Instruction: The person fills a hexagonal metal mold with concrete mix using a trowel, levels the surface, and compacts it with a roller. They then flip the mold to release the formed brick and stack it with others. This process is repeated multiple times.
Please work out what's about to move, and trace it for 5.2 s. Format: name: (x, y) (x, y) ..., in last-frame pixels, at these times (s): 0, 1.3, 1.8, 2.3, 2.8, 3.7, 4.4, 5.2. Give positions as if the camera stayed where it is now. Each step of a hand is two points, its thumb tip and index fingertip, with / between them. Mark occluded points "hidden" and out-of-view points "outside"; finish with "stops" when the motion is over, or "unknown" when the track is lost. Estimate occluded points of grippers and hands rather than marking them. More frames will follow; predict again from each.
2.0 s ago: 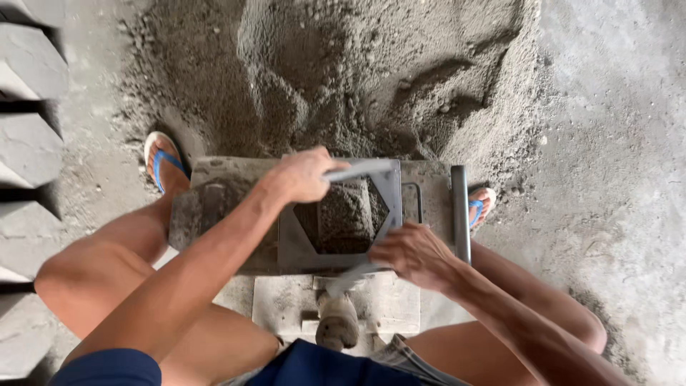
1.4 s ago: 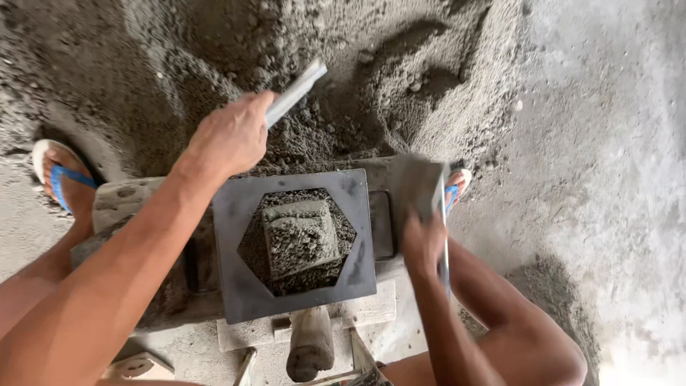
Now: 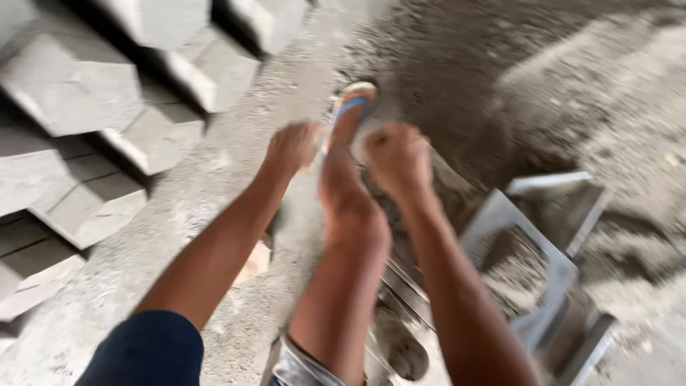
light wooden hexagonal tamper: (252, 259) (542, 278) (526, 283) (533, 288) (533, 289) (532, 287) (557, 303) (233, 235)
steel pipe roller: (590, 352) (569, 375) (593, 381) (640, 362) (519, 335) outside (553, 349) (556, 345)
left hand: (315, 142)/(317, 140) (627, 329)/(604, 279) (581, 334)/(591, 299) (531, 294)/(545, 258) (516, 284)/(535, 260) (526, 298)/(548, 257) (558, 318)/(569, 289) (243, 242)/(236, 212)
right hand: (375, 137)/(374, 152) (590, 354)/(605, 358) (623, 365)/(620, 377) outside/(673, 371) (579, 328)/(543, 337) outside outside/(626, 370) (240, 221)/(252, 209)

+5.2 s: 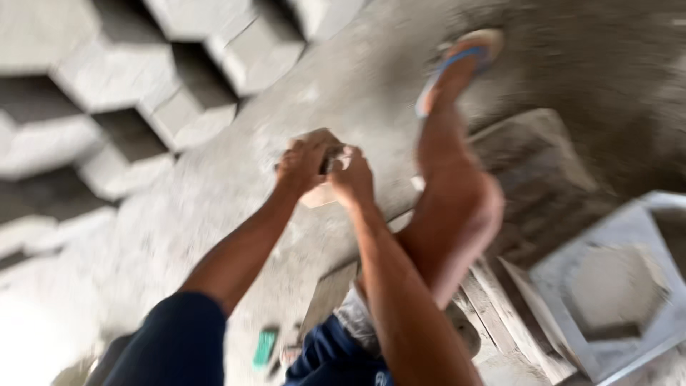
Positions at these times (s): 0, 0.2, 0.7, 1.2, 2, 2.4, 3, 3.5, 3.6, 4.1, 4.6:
light wooden hexagonal tamper: (318, 168) (314, 185) (401, 219) stops
left hand: (327, 178)/(325, 145) (328, 193)/(325, 161) (682, 303)/outside outside outside outside outside outside outside outside outside
right hand: (333, 157)/(344, 148) (338, 157)/(344, 146) (667, 367)/outside outside outside outside outside outside outside outside outside

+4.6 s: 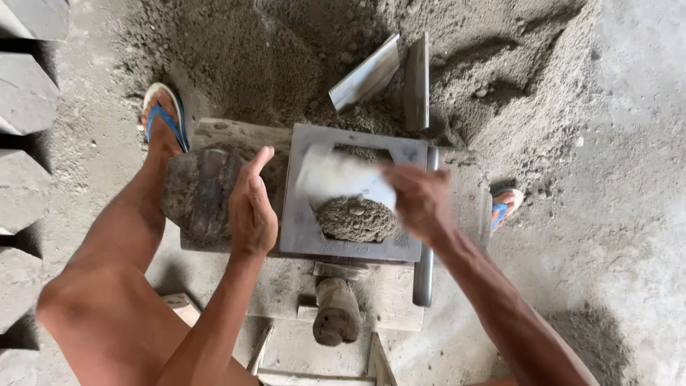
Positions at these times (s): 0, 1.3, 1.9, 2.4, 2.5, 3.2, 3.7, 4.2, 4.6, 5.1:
rectangular metal trowel: (348, 180) (361, 198) (425, 196) (435, 186) (543, 209) outside outside stops
dark hexagonal press plate: (206, 195) (206, 195) (206, 195) (206, 195) (206, 195) (206, 195) (206, 195) (206, 195) (213, 195) (350, 197)
left hand: (248, 179)/(267, 146) (270, 188)/(286, 157) (322, 195)/(325, 163) (324, 193)/(330, 160) (383, 197)/(388, 164) outside (635, 332)/(628, 332) (229, 183)/(189, 178) (226, 181)/(192, 183) (370, 212)/(356, 182)
right hand: (398, 181)/(378, 175) (357, 213)/(376, 197) (425, 202)/(446, 203) (441, 200)/(458, 197) (550, 244)/(572, 230) outside (673, 368)/(656, 361) (290, 209)/(280, 192) (333, 217)/(324, 197) (455, 237)/(453, 235)

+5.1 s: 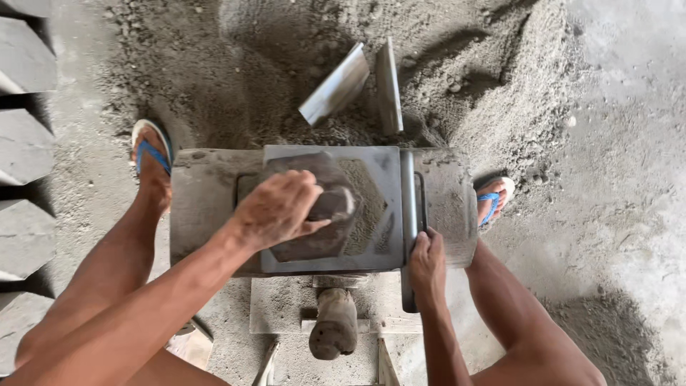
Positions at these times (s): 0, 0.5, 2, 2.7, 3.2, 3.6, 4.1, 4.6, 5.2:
steel pipe roller: (409, 231) (408, 226) (334, 239) (347, 253) (355, 248) (343, 253) (353, 259) (438, 248) (476, 198)
dark hexagonal press plate: (309, 207) (336, 203) stops
left hand: (326, 220)/(309, 192) (359, 219)/(343, 195) (321, 261)/(292, 181) (325, 266)/(298, 184) (326, 260)/(300, 180) (318, 242)/(283, 173) (321, 243)/(289, 175) (390, 203)/(371, 176) (472, 180)/(474, 180)
right hand: (420, 233)/(422, 231) (426, 231)/(422, 227) (318, 215)/(319, 248) (340, 224)/(336, 252) (346, 217)/(338, 251) (332, 231)/(330, 258) (336, 242)/(337, 271) (432, 230)/(431, 258) (467, 207)/(487, 198)

